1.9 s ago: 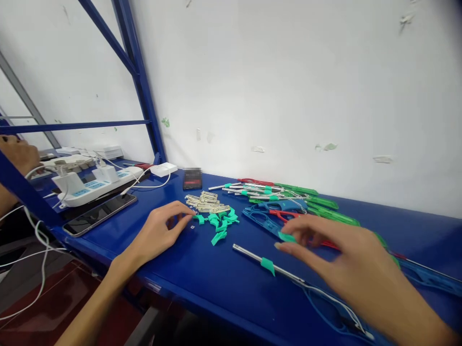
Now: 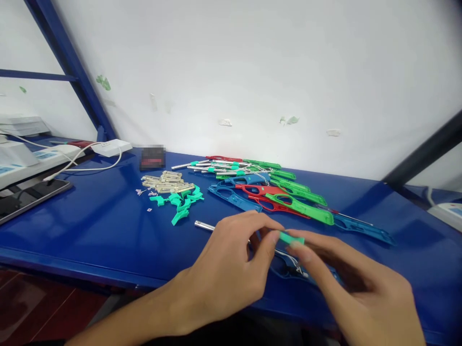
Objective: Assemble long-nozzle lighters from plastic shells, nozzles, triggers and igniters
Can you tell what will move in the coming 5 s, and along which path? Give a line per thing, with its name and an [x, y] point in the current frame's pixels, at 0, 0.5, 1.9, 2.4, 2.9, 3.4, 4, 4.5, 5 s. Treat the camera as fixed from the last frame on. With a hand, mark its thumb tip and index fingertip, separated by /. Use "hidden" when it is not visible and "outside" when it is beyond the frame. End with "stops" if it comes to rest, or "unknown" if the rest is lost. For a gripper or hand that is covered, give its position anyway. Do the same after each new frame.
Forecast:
teal plastic trigger: [290, 238] [288, 247] [283, 251] [286, 252] [285, 261] stops
left hand: [281, 234]/[288, 240] [289, 257]/[285, 254] [281, 257]/[285, 238] [271, 251]/[280, 251] [270, 256]/[275, 258] [267, 255]/[275, 258] [264, 256]/[271, 260] stops
right hand: [294, 245]/[288, 241] [297, 238]/[288, 245] [293, 249]/[289, 250] [304, 267]/[304, 261] [299, 262]/[299, 266] [300, 258]/[296, 270] [305, 263]/[298, 265] [293, 258]/[293, 260] [298, 256]/[295, 258]

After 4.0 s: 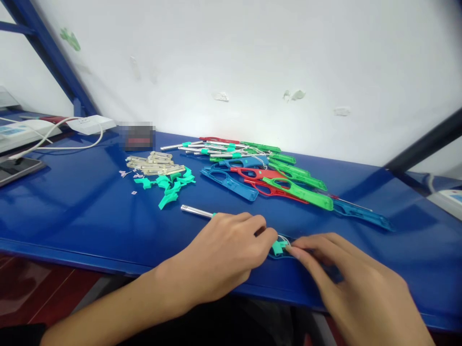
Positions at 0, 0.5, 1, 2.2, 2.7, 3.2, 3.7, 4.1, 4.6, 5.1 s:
teal plastic trigger: [279, 247] [278, 246] [279, 246] [280, 243] [281, 243] [283, 251] [285, 253] stops
blue lighter shell with metal nozzle and wired igniter: [276, 249] [276, 249] [275, 249] [276, 247] [278, 247] [280, 251] [283, 253] stops
left hand: [257, 241]/[265, 245] [257, 241]/[265, 245] [259, 239]/[265, 244] [257, 237]/[263, 241] [251, 239]/[265, 239] [259, 241]/[268, 242] [264, 243]/[272, 243] [269, 239]/[277, 243] stops
right hand: [302, 249]/[293, 250] [288, 244]/[288, 245] [294, 241]/[290, 242] [294, 243]/[293, 247] [294, 244]/[292, 250] [296, 244]/[304, 256] [298, 241]/[302, 258] [298, 241]/[302, 257] [299, 239]/[306, 255] [296, 240]/[304, 259]

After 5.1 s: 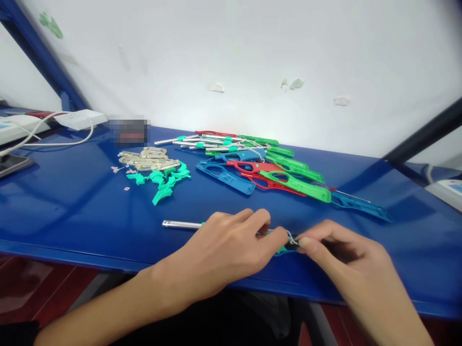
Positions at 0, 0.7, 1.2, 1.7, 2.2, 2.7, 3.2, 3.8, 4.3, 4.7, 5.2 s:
teal plastic trigger: [282, 250] [283, 250] [282, 251] [281, 251] [280, 251] [280, 246] [280, 241] stops
left hand: [264, 233]/[270, 237] [268, 235]/[272, 240] [267, 236]/[271, 241] [267, 239]/[269, 241] [265, 238]/[268, 240] [264, 234]/[269, 237] [260, 236]/[264, 235] [259, 234]/[260, 239] [250, 232]/[260, 237] [253, 231]/[264, 232] [249, 227]/[264, 232]
right hand: [292, 233]/[300, 252] [290, 234]/[300, 256] [289, 236]/[300, 257] [289, 236]/[301, 259] [286, 237]/[300, 260] [288, 237]/[295, 252] [294, 233]/[299, 242] [294, 232]/[298, 241] [293, 237]/[295, 244] [291, 239]/[290, 244] [293, 238]/[294, 244]

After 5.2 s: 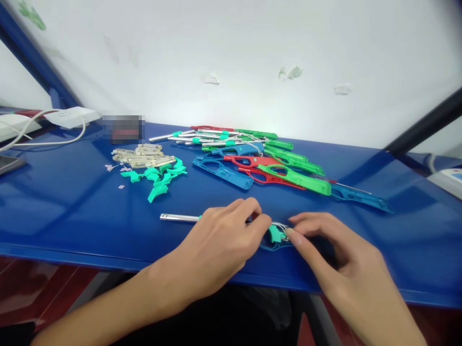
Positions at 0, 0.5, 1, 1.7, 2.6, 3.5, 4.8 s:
left hand: [246, 221]/[262, 227] [245, 221]/[263, 225] [240, 222]/[261, 227] [233, 228]/[257, 233] [242, 232]/[260, 232] [239, 227]/[259, 233] [239, 220]/[256, 229]
right hand: [292, 231]/[293, 237] [278, 239]/[273, 225] [276, 235]/[272, 226] [279, 227]/[275, 225] [282, 230]/[278, 227] [279, 230]/[278, 225] [277, 230]/[275, 226]

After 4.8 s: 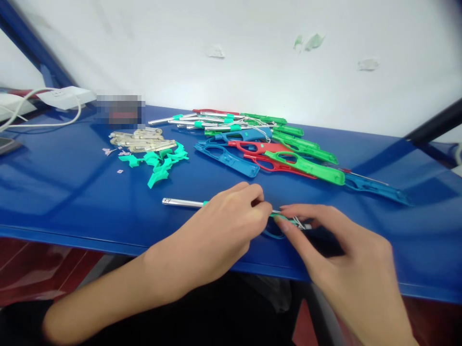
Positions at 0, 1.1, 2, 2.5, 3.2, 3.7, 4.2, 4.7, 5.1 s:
teal plastic trigger: [280, 217] [276, 215] [283, 223] [283, 222] [278, 220] [283, 224] stops
blue lighter shell with metal nozzle and wired igniter: [274, 226] [272, 226] [277, 227] [278, 228] [274, 227] [279, 229] [281, 228] stops
left hand: [244, 208]/[262, 218] [246, 211]/[268, 215] [260, 219]/[266, 221] [266, 221]/[268, 222] [241, 211]/[263, 219] [274, 222]/[273, 221] [261, 222]/[271, 224] [247, 221]/[272, 221] [257, 223]/[269, 225]
right hand: [286, 220]/[283, 216] [284, 222]/[283, 226] [304, 230]/[281, 216] [294, 229]/[279, 216] [286, 227]/[278, 219] [298, 226]/[286, 208] [318, 244]/[310, 240] [313, 245]/[308, 242] [313, 237]/[309, 240]

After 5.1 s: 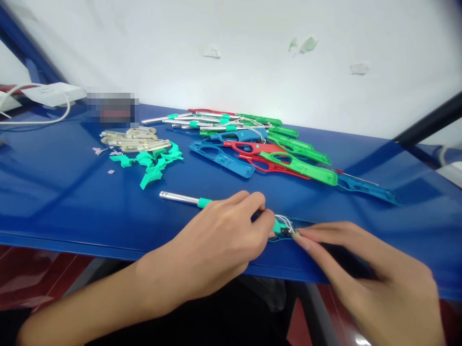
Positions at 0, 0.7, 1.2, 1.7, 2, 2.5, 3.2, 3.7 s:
teal plastic trigger: [279, 227] [276, 225] [278, 227] [277, 226] [277, 226] [279, 226] [279, 234] [269, 232]
left hand: [251, 225]/[263, 226] [269, 226]/[270, 221] [255, 223]/[267, 224] [245, 221]/[260, 227] [243, 223]/[260, 229] [254, 212]/[252, 224] [268, 206]/[250, 221] [260, 230]/[266, 215]
right hand: [306, 238]/[302, 241] [304, 234]/[300, 238] [301, 232]/[300, 239] [306, 240]/[295, 242] [299, 251]/[291, 243] [307, 248]/[293, 237] [309, 241]/[292, 241] [304, 255]/[293, 249]

